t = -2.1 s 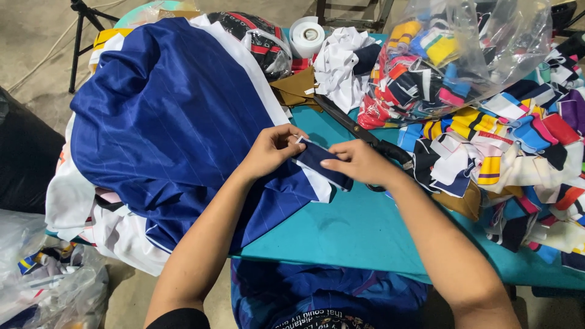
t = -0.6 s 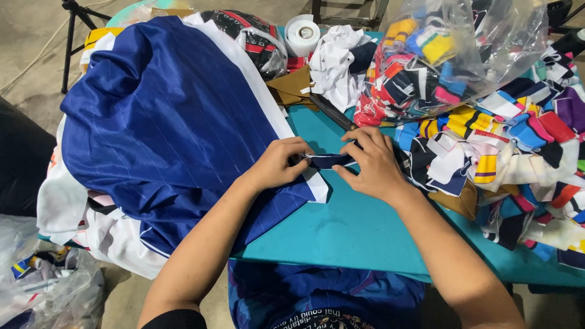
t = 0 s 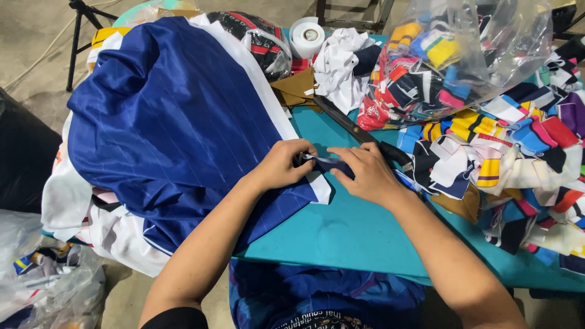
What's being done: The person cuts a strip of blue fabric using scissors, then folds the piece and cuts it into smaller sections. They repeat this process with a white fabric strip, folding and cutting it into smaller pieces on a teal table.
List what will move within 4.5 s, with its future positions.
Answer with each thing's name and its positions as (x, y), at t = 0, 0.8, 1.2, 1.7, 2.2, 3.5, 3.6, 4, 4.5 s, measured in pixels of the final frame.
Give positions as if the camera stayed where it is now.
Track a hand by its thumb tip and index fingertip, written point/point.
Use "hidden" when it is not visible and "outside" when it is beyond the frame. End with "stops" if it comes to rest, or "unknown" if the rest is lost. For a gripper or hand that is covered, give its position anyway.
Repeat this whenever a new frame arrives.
navy fabric strip with white edge: (326, 164) (330, 156) (343, 155) (317, 174) (324, 174) (337, 162) (332, 163) (334, 161) (336, 158)
left hand: (314, 162)/(314, 158) (306, 150)/(311, 143) (316, 170)/(321, 166) (323, 157)/(327, 168) (324, 178)/(336, 173) (333, 168)/(338, 159) (333, 170)/(337, 159) (326, 163)/(330, 158) (326, 162)/(333, 146)
right hand: (333, 169)/(330, 154) (342, 160)/(339, 161) (358, 143)/(362, 139) (322, 170)/(325, 161) (332, 172)/(331, 160) (338, 165)/(340, 166) (338, 166)/(339, 165) (339, 163)/(339, 157) (342, 162)/(341, 155)

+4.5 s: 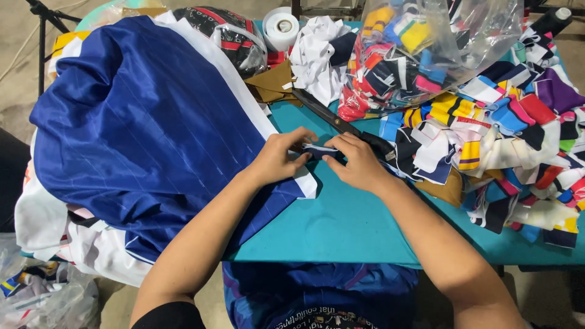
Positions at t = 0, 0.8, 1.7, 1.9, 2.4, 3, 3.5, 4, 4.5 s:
navy fabric strip with white edge: (319, 151) (325, 154) (322, 158) (321, 153) (326, 148) (325, 148) (328, 147) (334, 137) hidden
left hand: (309, 155)/(315, 138) (318, 156)/(318, 151) (315, 154)/(319, 148) (316, 152)/(322, 143) (317, 152)/(322, 144) (316, 149)/(321, 143) (315, 147)/(321, 143) (314, 144)/(317, 139) (314, 148)/(317, 149)
right hand: (325, 154)/(324, 147) (330, 149)/(327, 144) (328, 157)/(319, 151) (330, 147)/(323, 139) (326, 154)/(322, 148) (322, 156)/(321, 148) (325, 152)/(323, 146) (342, 140)/(340, 131) outside/(508, 26)

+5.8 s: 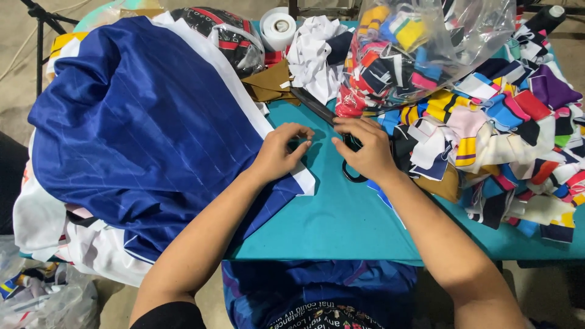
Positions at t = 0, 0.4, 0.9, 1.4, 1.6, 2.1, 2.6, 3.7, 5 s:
white fabric strip with black stripe: hidden hidden hidden hidden hidden (423, 144) (423, 142) (338, 137) (328, 148)
blue fabric strip with yellow stripes: (380, 194) (380, 194) (380, 194) (380, 194) (380, 194) (380, 194) (395, 190) (516, 102) (516, 102)
left hand: (309, 141)/(311, 137) (308, 143)/(309, 140) (318, 151)/(319, 143) (331, 139)/(336, 113) (332, 138)/(336, 112) (388, 159)/(397, 144) (415, 126)/(421, 117) (317, 139)/(318, 127) (270, 110)/(287, 95)
right hand: (337, 137)/(337, 135) (362, 136)/(339, 123) (339, 140)/(333, 122) (347, 139)/(342, 124) (347, 144)/(343, 125) (419, 190)/(423, 173) (416, 196)/(419, 181) (348, 126)/(354, 115) (319, 159)/(312, 137)

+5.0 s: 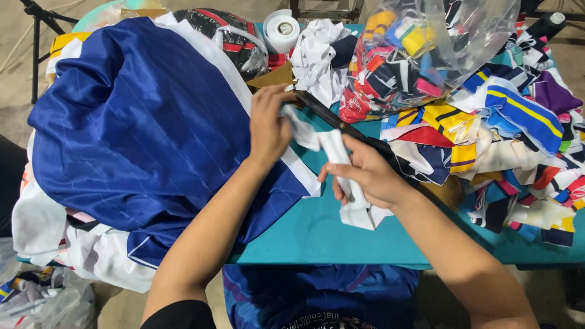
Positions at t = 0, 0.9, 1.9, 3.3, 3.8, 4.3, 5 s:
white fabric strip with black stripe: (335, 155) (308, 149) (311, 170) (328, 162) (323, 164) (319, 158) (301, 125)
left hand: (276, 116)/(294, 102) (268, 99)/(275, 121) (278, 108)/(261, 93) (325, 136)/(329, 131) (327, 140)/(334, 137) (314, 130)/(317, 111) (270, 100)/(270, 95)
right hand: (328, 168)/(320, 145) (323, 175)/(324, 175) (347, 229)/(330, 217) (321, 152)/(321, 167) (313, 164)/(319, 180) (318, 170)/(326, 186) (320, 138)/(322, 124)

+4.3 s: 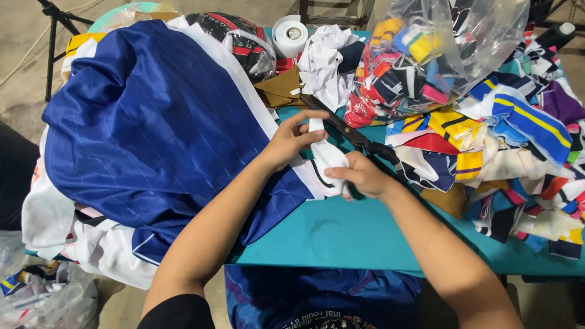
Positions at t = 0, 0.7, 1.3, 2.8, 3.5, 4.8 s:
white fabric strip with black stripe: (326, 160) (309, 127) (323, 143) (328, 137) (327, 144) (320, 142)
left hand: (322, 132)/(325, 113) (280, 101)/(281, 97) (337, 148)/(345, 124) (332, 135)/(325, 163) (322, 131)/(327, 129) (316, 123)/(315, 126)
right hand: (325, 172)/(332, 188) (328, 140)/(330, 127) (340, 140)/(332, 127) (351, 136)/(342, 113) (333, 143)/(338, 117) (319, 163)/(319, 159)

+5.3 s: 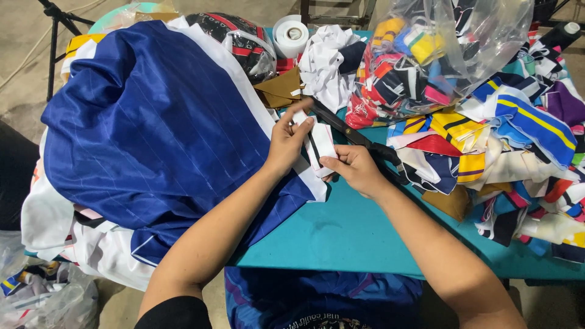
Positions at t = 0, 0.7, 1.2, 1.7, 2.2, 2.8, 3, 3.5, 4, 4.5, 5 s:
white fabric strip with black stripe: (319, 146) (321, 145) (331, 149) (332, 151) (320, 143) (323, 151) (324, 154) (326, 151) (327, 149) (332, 155) (336, 148)
left hand: (310, 119)/(309, 101) (315, 126)/(315, 121) (335, 145)/(342, 141) (338, 153)/(344, 143) (338, 158)/(335, 155) (334, 149)/(341, 147) (330, 151)/(340, 150) (330, 153)/(341, 149) (325, 153)/(340, 140) (339, 159)/(343, 142) (334, 147)/(339, 146)
right hand: (321, 159)/(319, 161) (331, 151)/(334, 164) (335, 153)/(340, 164) (336, 154)/(339, 151) (385, 195)/(376, 176) (367, 135)/(355, 130) (347, 140)/(347, 124) (384, 157)/(368, 147) (339, 155)/(339, 127) (345, 161)/(340, 149) (351, 152)/(348, 136)

